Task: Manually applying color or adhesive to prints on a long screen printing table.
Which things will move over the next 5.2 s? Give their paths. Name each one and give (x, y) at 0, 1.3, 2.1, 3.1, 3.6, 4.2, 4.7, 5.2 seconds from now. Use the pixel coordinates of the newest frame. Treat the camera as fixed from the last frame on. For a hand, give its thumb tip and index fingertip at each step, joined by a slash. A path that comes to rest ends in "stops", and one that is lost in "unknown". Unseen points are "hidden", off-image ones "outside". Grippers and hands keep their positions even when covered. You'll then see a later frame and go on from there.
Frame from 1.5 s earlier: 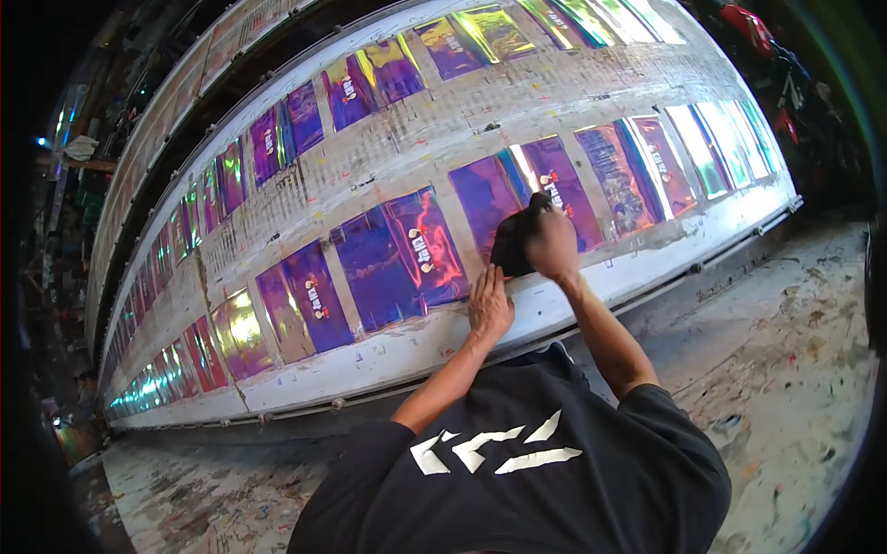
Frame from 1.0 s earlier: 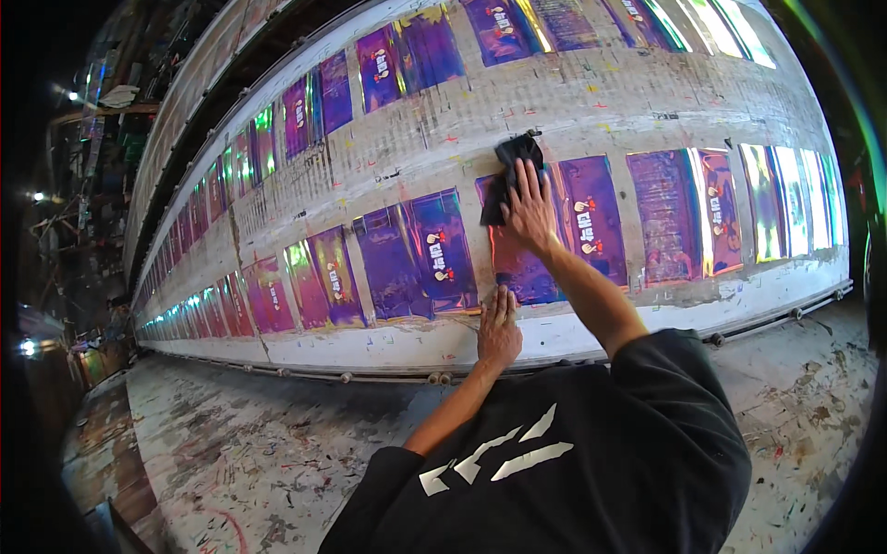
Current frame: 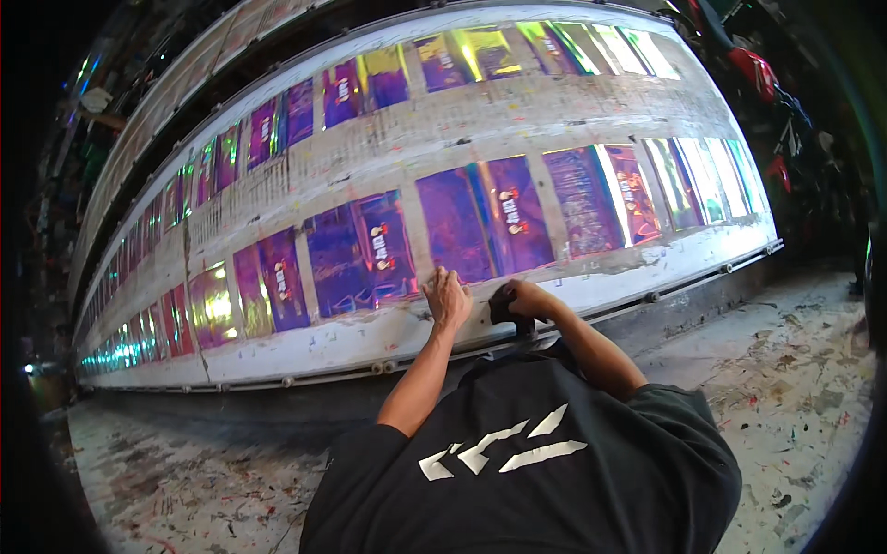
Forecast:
black wiping cloth: (509, 306) (545, 162) (618, 278) (656, 205) (646, 175) (742, 211) (716, 169) (722, 196)
left hand: (469, 287)/(458, 267) (573, 285)/(574, 260) (589, 228)/(585, 222) (663, 263)/(656, 244) (662, 256)/(654, 236) (718, 223)/(713, 212) (723, 238)/(717, 217) (726, 239)/(720, 224)
right hand: (515, 301)/(510, 291) (560, 194)/(550, 168) (634, 273)/(619, 269) (662, 220)/(653, 198) (654, 194)/(648, 173) (747, 219)/(737, 206) (719, 184)/(715, 167) (727, 207)/(719, 189)

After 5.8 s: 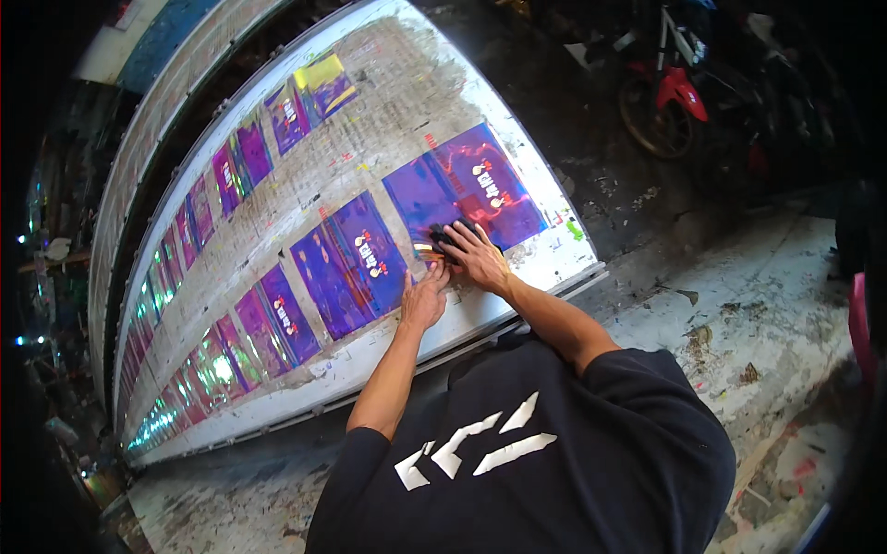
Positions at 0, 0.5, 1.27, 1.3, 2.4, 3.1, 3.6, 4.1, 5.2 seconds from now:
black wiping cloth: (452, 238) (532, 264) (563, 264) (561, 265) (556, 266) (586, 224) (452, 140) (456, 255) outside
left hand: (443, 296)/(447, 269) (433, 240)/(409, 237) (416, 238)/(415, 243) (418, 237)/(417, 243) (425, 236)/(407, 242) (483, 216)/(438, 199) (488, 222)/(488, 232) (496, 229)/(486, 233) (337, 75)/(336, 76)
right hand: (456, 260)/(442, 241) (545, 270)/(529, 262) (568, 264)/(544, 235) (567, 266)/(543, 235) (565, 264)/(543, 226) (601, 221)/(569, 214) (464, 139)/(453, 136) (475, 249)/(464, 260) outside

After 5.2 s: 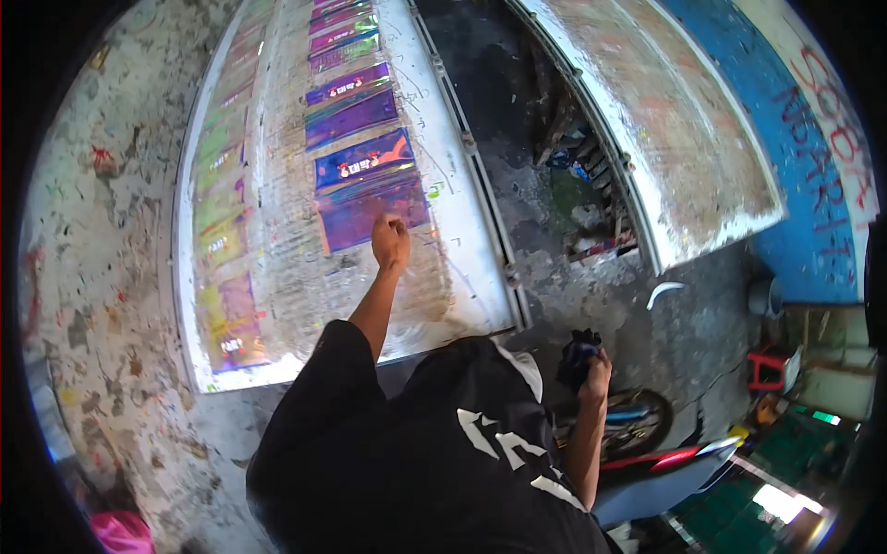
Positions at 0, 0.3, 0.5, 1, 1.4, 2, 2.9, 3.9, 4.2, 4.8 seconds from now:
black wiping cloth: (578, 359) (605, 305) (584, 242) (501, 153) (434, 113) (359, 237) (356, 231) (360, 80) (354, 123) (318, 141)
left hand: (400, 223)/(398, 222) (466, 210)/(464, 209) (462, 253)/(460, 252) (450, 191)/(440, 194) (406, 154)/(381, 170) (413, 149)/(386, 171) (407, 155)/(386, 171) (395, 79)/(378, 92) (402, 76)/(385, 90) (404, 64)/(375, 88)
right hand: (585, 359)/(582, 340) (610, 299)/(598, 287) (589, 236)/(573, 230) (508, 144)/(484, 139) (436, 106)/(421, 111) (361, 218)/(354, 236) (382, 223)/(375, 235) (349, 72)/(341, 84) (367, 114)/(350, 126) (345, 136)/(329, 147)

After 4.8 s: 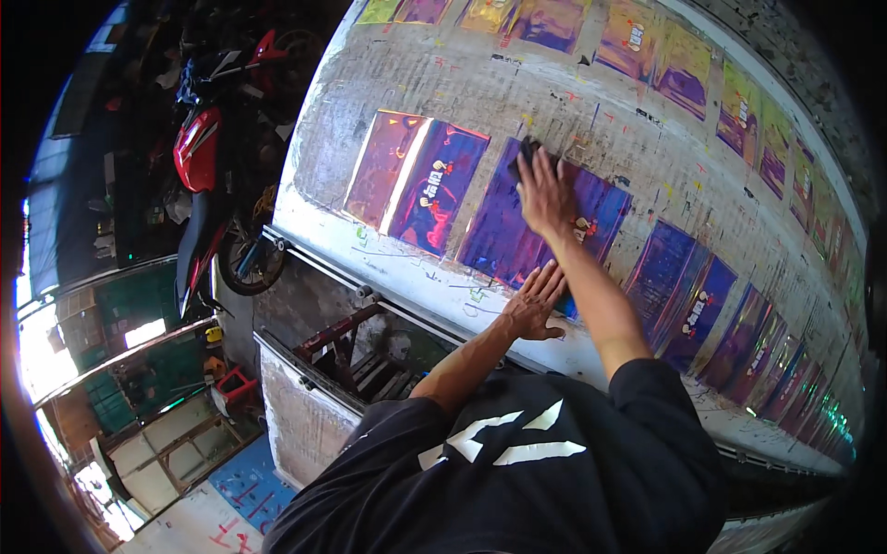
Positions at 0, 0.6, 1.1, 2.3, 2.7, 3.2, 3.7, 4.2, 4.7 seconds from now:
black wiping cloth: (534, 159) (585, 333) (700, 319) (601, 334) (715, 361) (739, 351) (700, 350) (671, 372) (772, 400)
left hand: (564, 331)/(567, 275) (576, 302)/(582, 269) (652, 361)/(660, 329) (648, 354)/(665, 327) (678, 367)/(690, 338) (705, 402)/(718, 378) (701, 402)/(716, 382) (711, 393)/(722, 370) (745, 399)/(753, 381)
right hand: (513, 194)/(510, 166) (586, 341)/(580, 308) (687, 336)/(697, 318) (623, 335)/(597, 323) (724, 360)/(727, 340) (733, 358)/(744, 339) (702, 353)/(698, 340) (680, 380)/(664, 376) (779, 398)/(786, 382)

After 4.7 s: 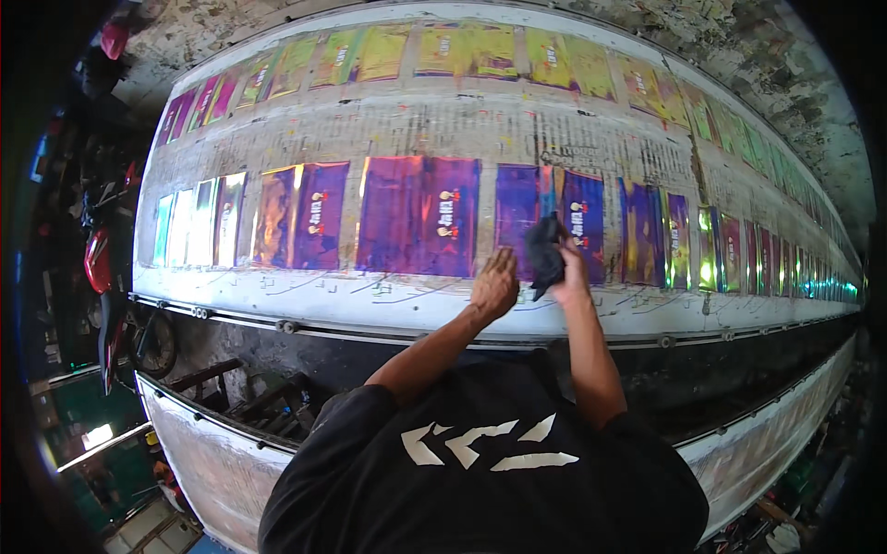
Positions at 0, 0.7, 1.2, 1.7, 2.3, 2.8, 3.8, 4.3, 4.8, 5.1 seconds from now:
black wiping cloth: (545, 253) (495, 230) (505, 191) (522, 276) (687, 263) (626, 182) (670, 291) (747, 268) (695, 203) (682, 257)
left hand: (514, 280)/(511, 253) (542, 305)/(554, 276) (548, 304)/(552, 272) (534, 284)/(541, 265) (658, 287)/(656, 262) (660, 293)/(658, 269) (665, 279)/(670, 261) (713, 288)/(714, 267) (715, 295)/(714, 272) (712, 300)/(710, 277)
right hand: (553, 244)/(553, 222) (504, 234)/(484, 219) (509, 220)/(490, 210) (536, 279)/(518, 272) (691, 265)/(688, 250) (628, 212)/(615, 200) (675, 291)/(663, 275) (749, 269)/(746, 254) (695, 229)/(688, 216) (688, 263)/(680, 261)

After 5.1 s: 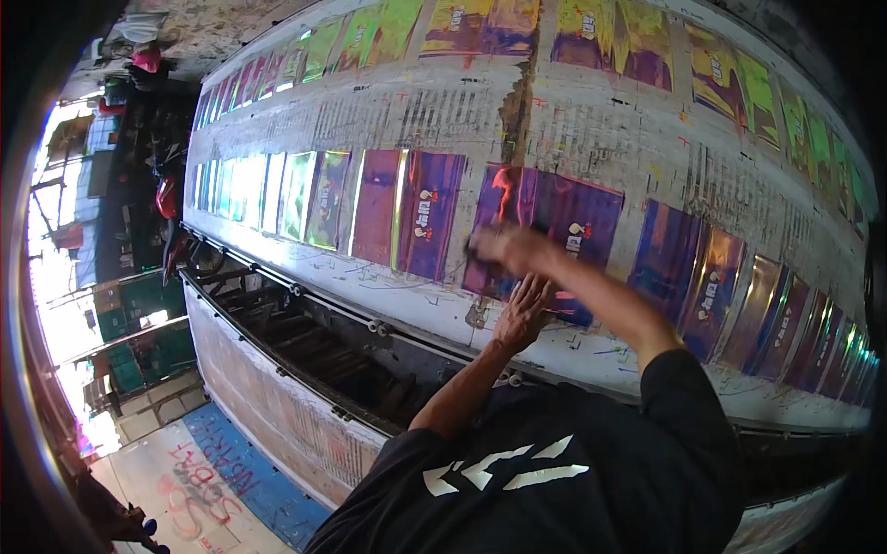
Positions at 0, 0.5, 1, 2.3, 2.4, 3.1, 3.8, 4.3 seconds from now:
black wiping cloth: (484, 247) (458, 320) (693, 335) (615, 305) (608, 327) (802, 371) (726, 325) (742, 269)
left hand: (548, 322)/(549, 287) (550, 304)/(546, 270) (644, 329)/(651, 295) (657, 334)/(662, 310) (669, 328)/(683, 305) (749, 355)/(760, 344) (741, 365)/(748, 354) (743, 359)/(752, 343)
right hand: (500, 256)/(476, 250) (480, 316)/(463, 300) (700, 337)/(703, 312) (627, 305)/(613, 287) (615, 328)/(597, 322) (806, 373)/(810, 357) (732, 324)/(721, 316) (727, 316)/(724, 301)

